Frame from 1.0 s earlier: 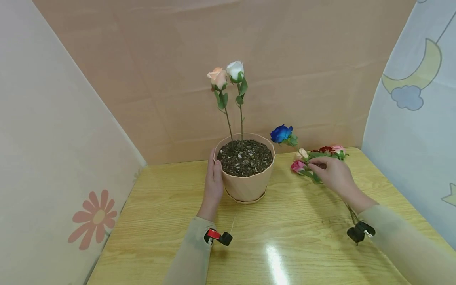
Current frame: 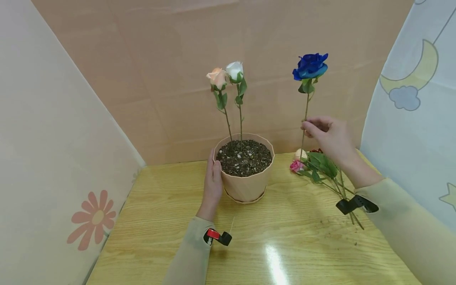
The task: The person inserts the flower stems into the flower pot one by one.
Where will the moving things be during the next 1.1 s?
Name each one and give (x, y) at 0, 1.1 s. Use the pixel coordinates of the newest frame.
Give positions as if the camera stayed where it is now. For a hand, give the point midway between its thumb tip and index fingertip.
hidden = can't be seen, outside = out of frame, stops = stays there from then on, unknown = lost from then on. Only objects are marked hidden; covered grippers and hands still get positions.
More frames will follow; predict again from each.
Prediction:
blue rose: (311, 70) (275, 46)
right hand: (308, 123) (265, 102)

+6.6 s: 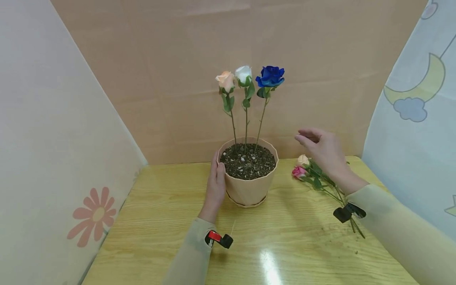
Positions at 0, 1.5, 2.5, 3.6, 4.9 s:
right hand: (301, 135) (353, 179) (346, 191) (346, 190) (340, 195)

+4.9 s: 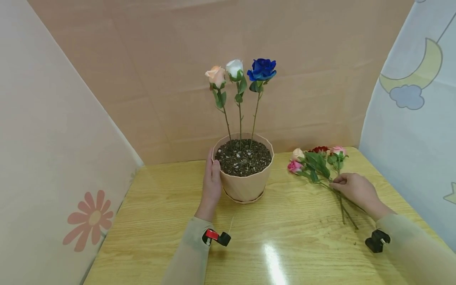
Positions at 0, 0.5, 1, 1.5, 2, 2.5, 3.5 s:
red gerbera daisy: (320, 150) (320, 150) (318, 141) (320, 120) (321, 97) (314, 72) (270, 48)
right hand: (338, 187) (337, 191) (341, 182) (336, 166) (326, 152) (310, 139) (260, 120)

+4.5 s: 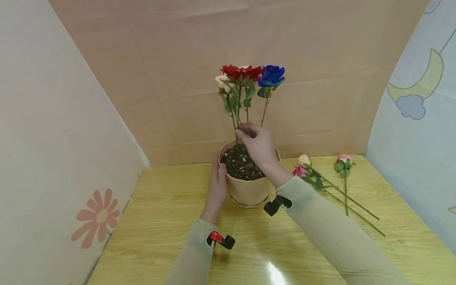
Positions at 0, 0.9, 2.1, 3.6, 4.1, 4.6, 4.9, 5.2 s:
red gerbera daisy: (242, 74) (231, 93) (223, 96) (210, 101) (220, 97) (221, 98) (214, 99) (204, 104)
right hand: (239, 129) (235, 140) (234, 144) (229, 146) stops

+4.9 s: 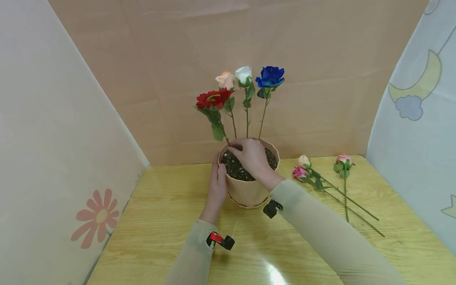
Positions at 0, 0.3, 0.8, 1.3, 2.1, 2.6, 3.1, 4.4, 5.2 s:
red gerbera daisy: (214, 100) (203, 105) stops
hot pink rose: (299, 173) (299, 173) (299, 173) (299, 173) (299, 173) (299, 173) (299, 173) (299, 173) (300, 160)
right hand: (231, 146) (230, 147) (236, 144) (273, 141) (325, 157) (343, 170) (345, 190) (343, 205) (339, 194)

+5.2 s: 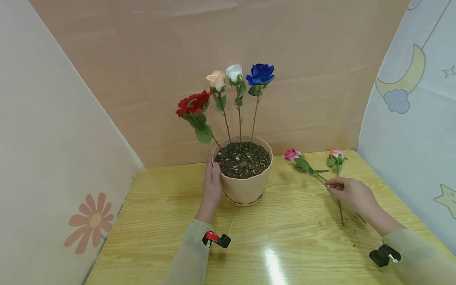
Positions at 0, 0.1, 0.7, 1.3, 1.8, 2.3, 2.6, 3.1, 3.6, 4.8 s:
hot pink rose: (292, 156) (294, 148) (301, 117) (302, 80) (287, 55) (266, 62) (253, 70) (248, 73) (242, 84) (234, 90)
right hand: (333, 189) (331, 185) (322, 166) (301, 143) (276, 127) (253, 124) (244, 125) (241, 125) (239, 133) (235, 139)

